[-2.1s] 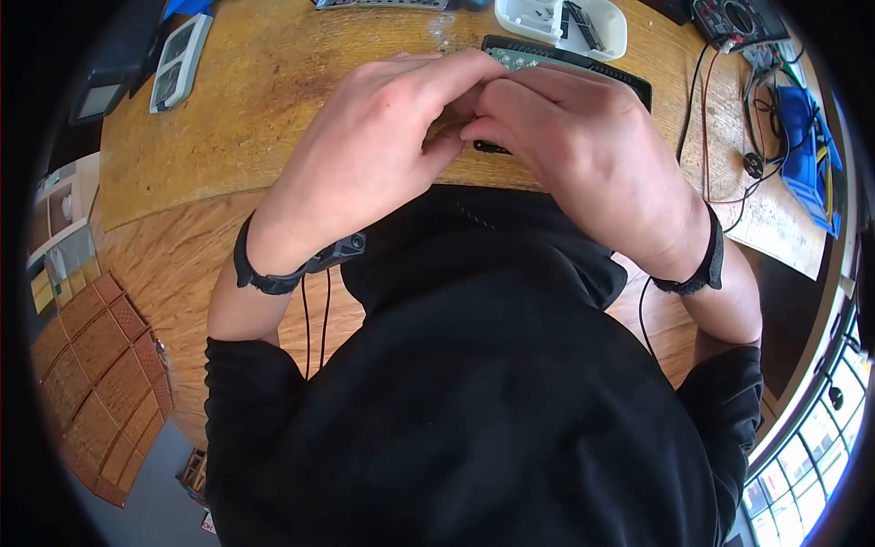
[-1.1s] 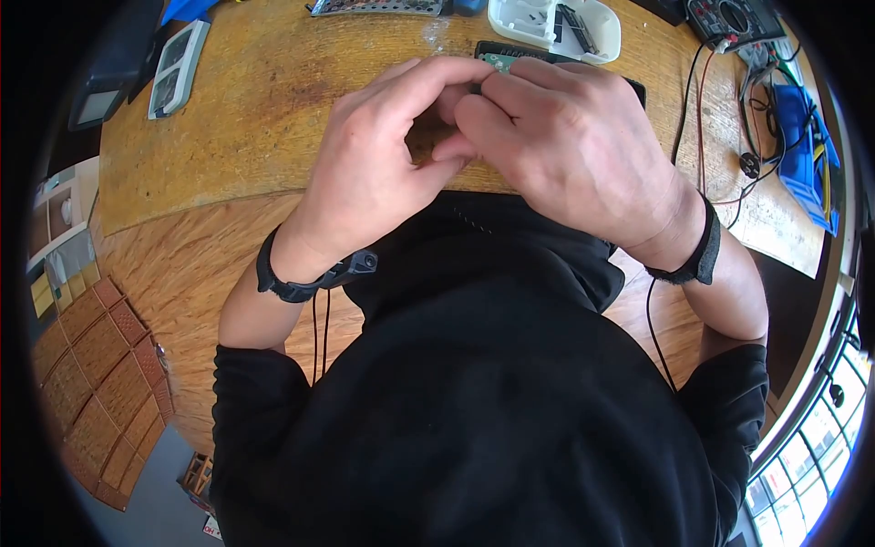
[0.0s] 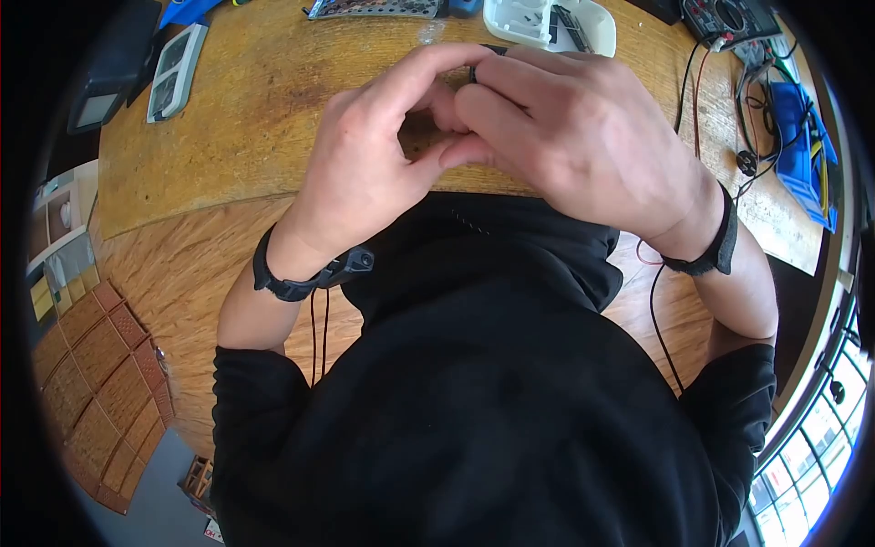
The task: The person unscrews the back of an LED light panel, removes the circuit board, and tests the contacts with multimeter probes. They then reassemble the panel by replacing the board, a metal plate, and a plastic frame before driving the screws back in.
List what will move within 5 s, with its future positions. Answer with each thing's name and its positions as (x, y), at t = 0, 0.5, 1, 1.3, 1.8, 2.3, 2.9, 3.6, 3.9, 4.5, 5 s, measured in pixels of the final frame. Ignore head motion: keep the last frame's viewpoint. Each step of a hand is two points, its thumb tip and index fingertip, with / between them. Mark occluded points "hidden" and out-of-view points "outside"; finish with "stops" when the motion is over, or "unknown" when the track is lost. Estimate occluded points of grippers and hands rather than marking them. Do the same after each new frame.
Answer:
left hand: (470, 137)/(497, 58) (459, 135)/(497, 58) (479, 140)/(491, 60) (464, 136)/(489, 59) (455, 149)/(488, 69) (466, 163)/(492, 61) (518, 2)/outside outside (533, 10)/(529, 9) (532, 5)/(525, 6) (533, 10)/(536, 9)
right hand: (483, 141)/(473, 111) (497, 145)/(453, 109) (498, 141)/(472, 107) (503, 142)/(463, 108) (493, 156)/(480, 130) (494, 167)/(495, 143) (664, 130)/(661, 141) (657, 125)/(647, 135) (655, 124)/(646, 135) (646, 125)/(642, 136) (645, 123)/(642, 133)

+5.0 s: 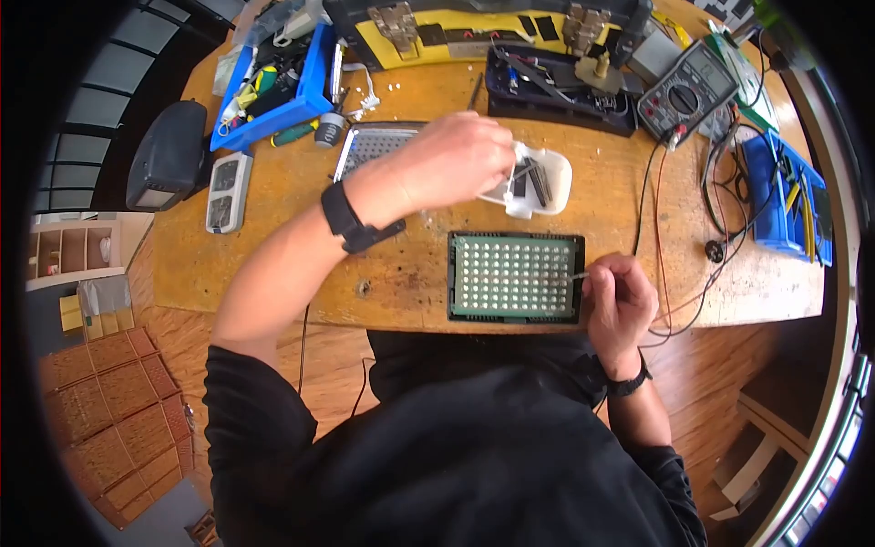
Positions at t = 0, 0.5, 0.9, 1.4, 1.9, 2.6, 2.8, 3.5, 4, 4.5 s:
thin metal screwdriver: (581, 276) (579, 276) (583, 270) (523, 280) (513, 279) (498, 278) (500, 278) (475, 273) hidden hidden
tiny screw: hidden hidden (499, 205) (471, 268) (470, 273) (474, 275) (473, 275) (473, 264) hidden hidden
left hand: (500, 172)/(502, 170) (498, 173)/(500, 168) (485, 209)/(487, 201) (456, 271)/(462, 260) (457, 274)/(465, 249) (460, 278)/(466, 254) (462, 278)/(466, 256) (452, 267)/(462, 256) (458, 241)/(461, 225) (450, 242)/(452, 221)
right hand: (591, 262)/(590, 271) (589, 264)/(589, 270) (598, 264)/(595, 267) (542, 290)/(542, 277) unknown

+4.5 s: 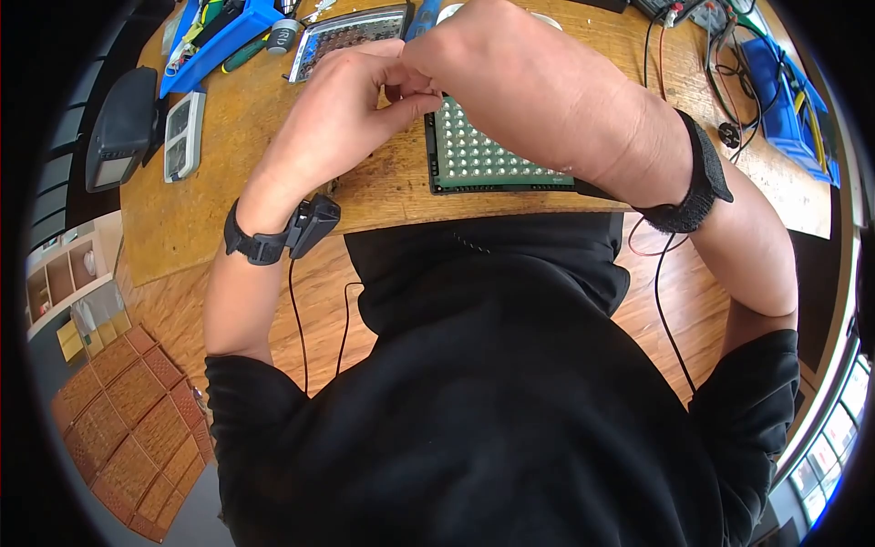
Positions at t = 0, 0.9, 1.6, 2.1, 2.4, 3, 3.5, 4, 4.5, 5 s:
left hand: (426, 101)/(426, 78) (424, 100)/(426, 80) (419, 113)/(419, 89) (421, 114)/(414, 92) (421, 114)/(413, 94) (421, 111)/(414, 92) (432, 100)/(419, 86) (436, 102)/(421, 85) (425, 108)/(424, 84) (427, 100)/(419, 92)
right hand: (492, 85)/(482, 68) (477, 85)/(482, 87) (460, 85)/(468, 81) (457, 83)/(465, 75) (455, 83)/(466, 79) (439, 76)/(451, 66) (431, 77)/(430, 76) (422, 80)/(424, 66) (426, 86)/(448, 66) (424, 90)/(438, 59)

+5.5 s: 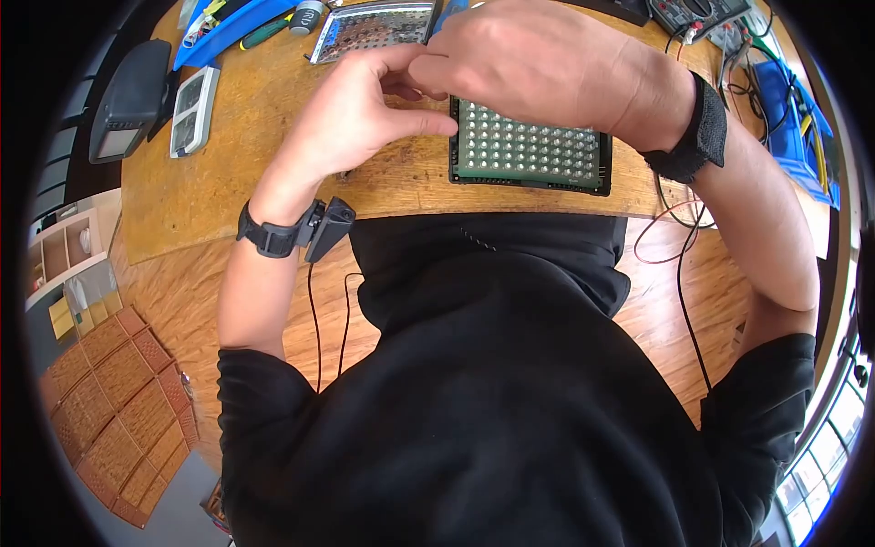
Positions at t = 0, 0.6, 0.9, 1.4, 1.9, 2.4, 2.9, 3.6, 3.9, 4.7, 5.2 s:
tiny screw: hidden hidden hidden hidden hidden hidden hidden hidden hidden (571, 79) (585, 112)
left hand: (449, 119)/(450, 77) (463, 116)/(456, 82) (433, 72)/(430, 48) (498, 31)/(501, 25) (504, 43)/(513, 36) (500, 41)/(507, 34) (509, 45)/(513, 37) (507, 42)/(515, 34) (508, 43)/(518, 35) (548, 75)/(558, 65) (563, 106)/(571, 96)
right hand: (455, 85)/(462, 66) (457, 70)/(462, 56) (645, 100)/(642, 112) (645, 138)/(629, 152) (637, 141)/(626, 156) (630, 140)/(620, 155) (630, 141)/(620, 155) (627, 139)/(620, 151) (624, 139)/(617, 152) (636, 146)/(645, 139) (624, 139)/(638, 129)

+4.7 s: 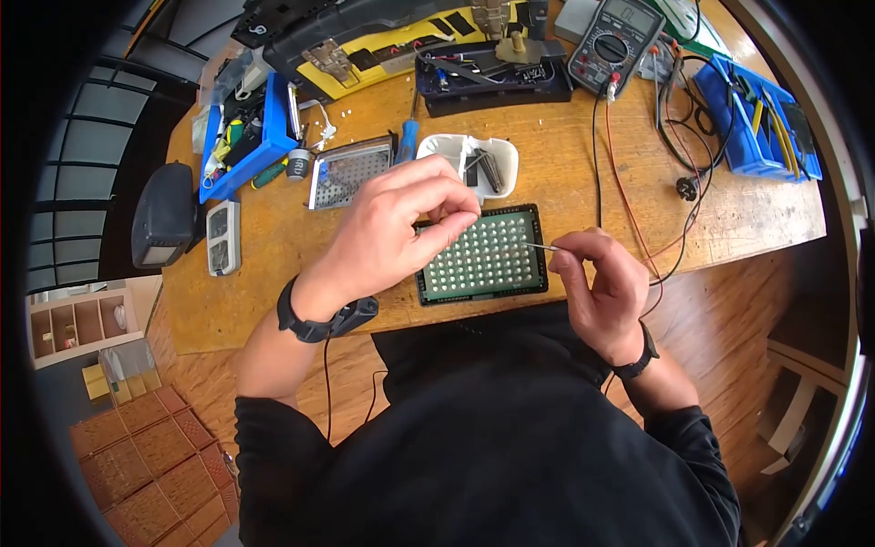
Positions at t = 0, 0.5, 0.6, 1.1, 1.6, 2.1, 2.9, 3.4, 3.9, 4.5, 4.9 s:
thin metal screwdriver: (544, 248) (522, 244) (522, 245) (527, 246) (528, 254) (543, 278) hidden hidden hidden hidden hidden
tiny screw: (480, 216) (495, 240) (497, 241) (504, 243) (508, 252) (537, 279) hidden hidden hidden hidden hidden
left hand: (463, 218)/(466, 210) (479, 240)/(480, 233) (480, 241)/(481, 234) (487, 243)/(489, 236) (494, 257)/(500, 245) (526, 278)/(544, 256) (535, 280)/(539, 258) (539, 276)/(544, 250) (541, 274)/(544, 251) (544, 272)/(547, 245) (547, 272)/(541, 252)
right hand: (552, 247)/(556, 240) (536, 248)/(540, 241) (537, 249)/(541, 242) (543, 252)/(547, 245) (548, 259)/(549, 251) (559, 284)/(556, 273) (560, 288)/(563, 288) (572, 287)/(557, 273) (571, 287)/(560, 274) (568, 277)/(559, 270) (566, 272)/(562, 269)

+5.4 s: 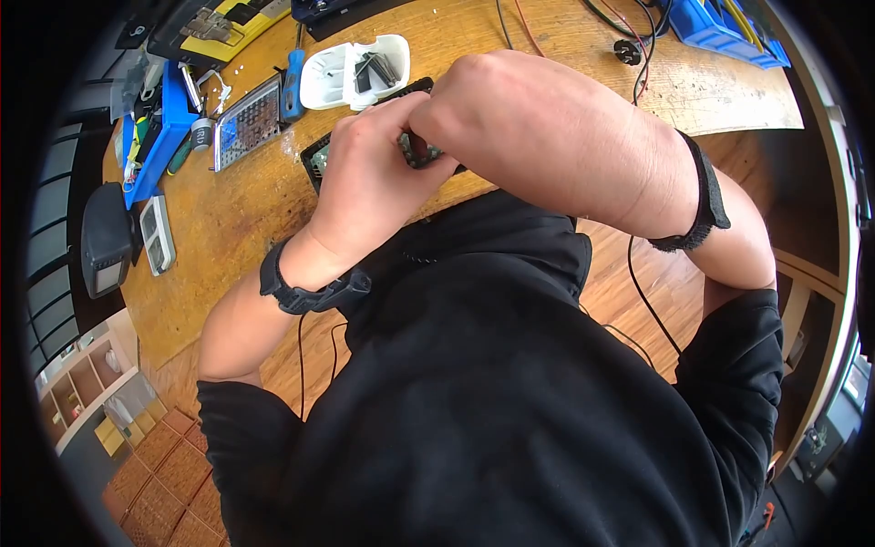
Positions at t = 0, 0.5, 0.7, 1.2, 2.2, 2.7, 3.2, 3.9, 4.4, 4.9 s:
left hand: (452, 152)/(437, 131) (454, 153)/(445, 118) (458, 156)/(448, 122) (434, 159)/(440, 126) (442, 156)/(442, 137) (450, 155)/(442, 146) (452, 157)/(445, 145) (415, 176)/(422, 143) (392, 202)/(393, 169) (409, 187)/(405, 154)
right hand: (473, 137)/(454, 136) (477, 140)/(463, 139) (479, 146)/(466, 144) (496, 146)/(445, 132) (493, 148)/(450, 135) (497, 151)/(458, 140) (498, 153)/(459, 141) (501, 152)/(463, 139) (470, 148)/(469, 140) (448, 164)/(470, 148)

